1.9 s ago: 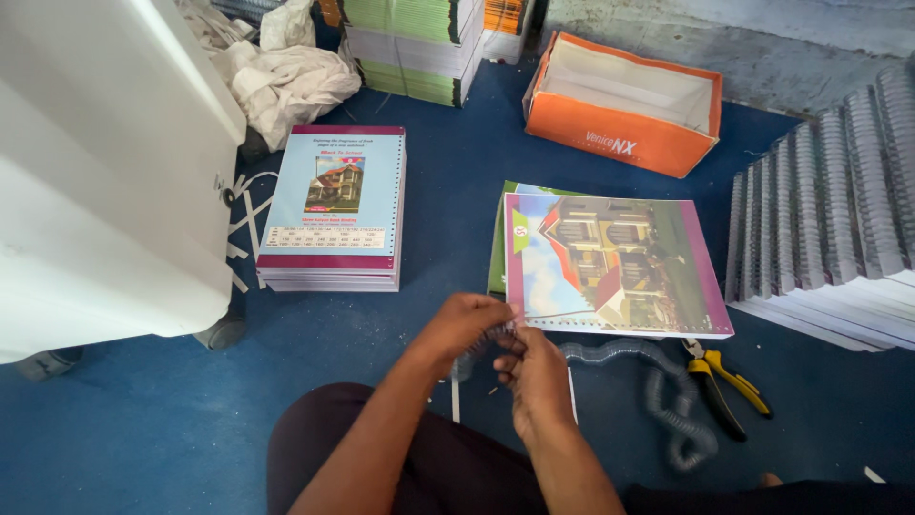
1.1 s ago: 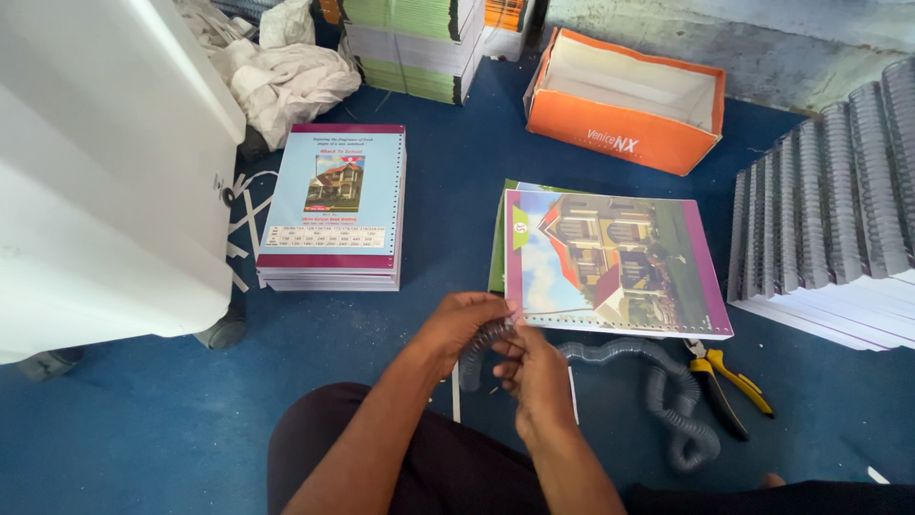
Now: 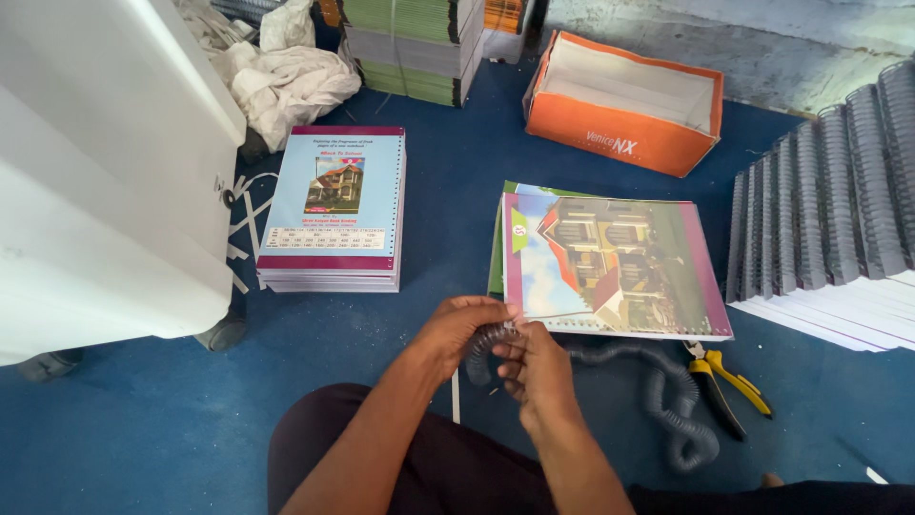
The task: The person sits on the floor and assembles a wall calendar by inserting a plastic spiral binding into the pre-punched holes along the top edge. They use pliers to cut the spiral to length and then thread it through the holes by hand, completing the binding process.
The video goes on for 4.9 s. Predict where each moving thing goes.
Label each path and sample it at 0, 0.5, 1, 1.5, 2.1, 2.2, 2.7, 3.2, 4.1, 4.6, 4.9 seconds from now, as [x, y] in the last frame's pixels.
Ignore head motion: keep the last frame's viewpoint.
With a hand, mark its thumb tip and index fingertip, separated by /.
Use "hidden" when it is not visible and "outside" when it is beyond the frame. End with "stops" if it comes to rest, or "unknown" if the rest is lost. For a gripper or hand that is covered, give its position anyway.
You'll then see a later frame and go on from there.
punched book with house picture cover: [612, 265] [611, 263] [607, 264] [594, 228] [666, 209] [661, 213] [667, 213] [665, 213] [660, 215] [659, 217] [668, 217]
short clear plastic spiral coil: [483, 340] [483, 341] [484, 339] [528, 225] [535, 152] [531, 156] [530, 135] [529, 133] [528, 132] [536, 150] [542, 158]
left hand: [512, 306]/[510, 310] [510, 303]/[508, 309] [515, 293]/[492, 291] [560, 261]/[544, 204] [579, 171]/[562, 164] [575, 175]/[556, 167] [568, 139]/[575, 106] [569, 142]/[582, 110] [571, 137]/[570, 125] [560, 178]/[562, 135] [566, 183]/[574, 136]
right hand: [523, 322]/[504, 339] [524, 321]/[505, 343] [552, 339]/[559, 291] [608, 258]/[609, 231] [644, 169]/[637, 128] [632, 179]/[634, 150] [625, 171]/[626, 139] [623, 173]/[622, 141] [595, 177]/[619, 144] [643, 196]/[649, 167] [775, 220]/[781, 189]

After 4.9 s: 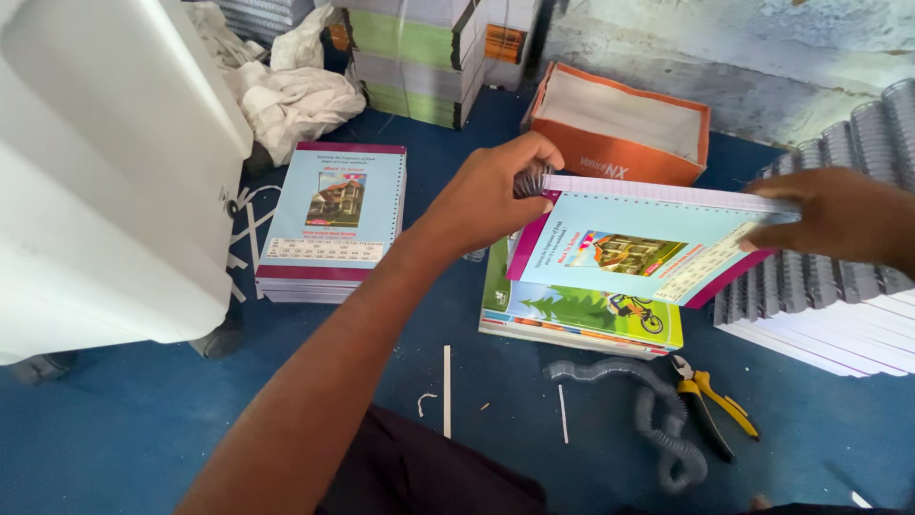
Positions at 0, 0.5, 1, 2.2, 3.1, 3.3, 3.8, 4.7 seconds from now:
punched book with house picture cover: [643, 240] [648, 199] [609, 263] [595, 286] stops
short clear plastic spiral coil: [526, 183] [524, 175] hidden hidden [446, 384] [452, 376] [459, 370] [458, 364]
left hand: [547, 206]/[555, 164] [544, 187]/[554, 153] [511, 286]/[526, 268] [483, 345]/[503, 323] [501, 340]/[485, 318] [498, 338]/[485, 321] [497, 332]/[501, 341] [496, 320]/[498, 341]
right hand: [743, 246]/[750, 218] [760, 237]/[761, 203] [710, 298]/[698, 284] [657, 385]/[665, 325] [567, 377]/[591, 341] [539, 375]/[553, 352] [533, 340]/[515, 361] [501, 329]/[497, 359]

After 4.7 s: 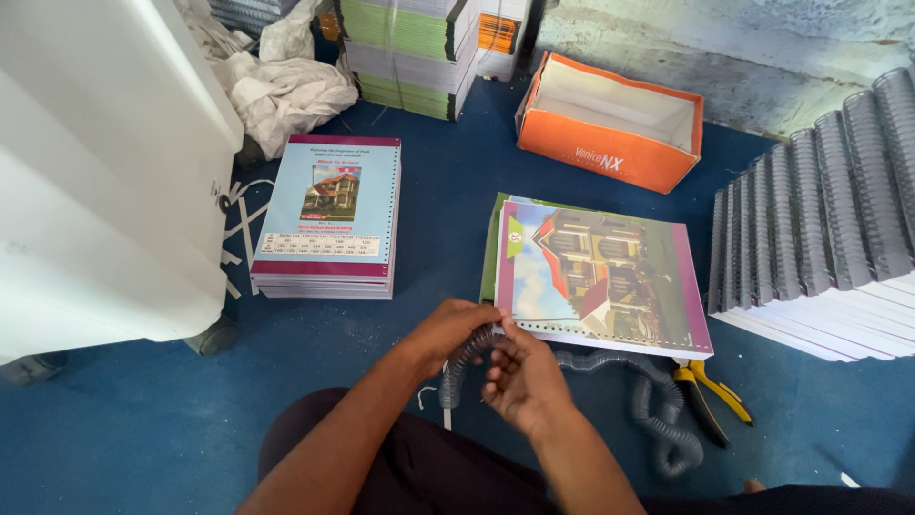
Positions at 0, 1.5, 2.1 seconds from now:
left hand: [503, 308]/[504, 329] [496, 317]/[485, 317] [494, 322]/[488, 314]
right hand: [508, 317]/[503, 347] [511, 340]/[513, 345] [513, 339]/[505, 342]

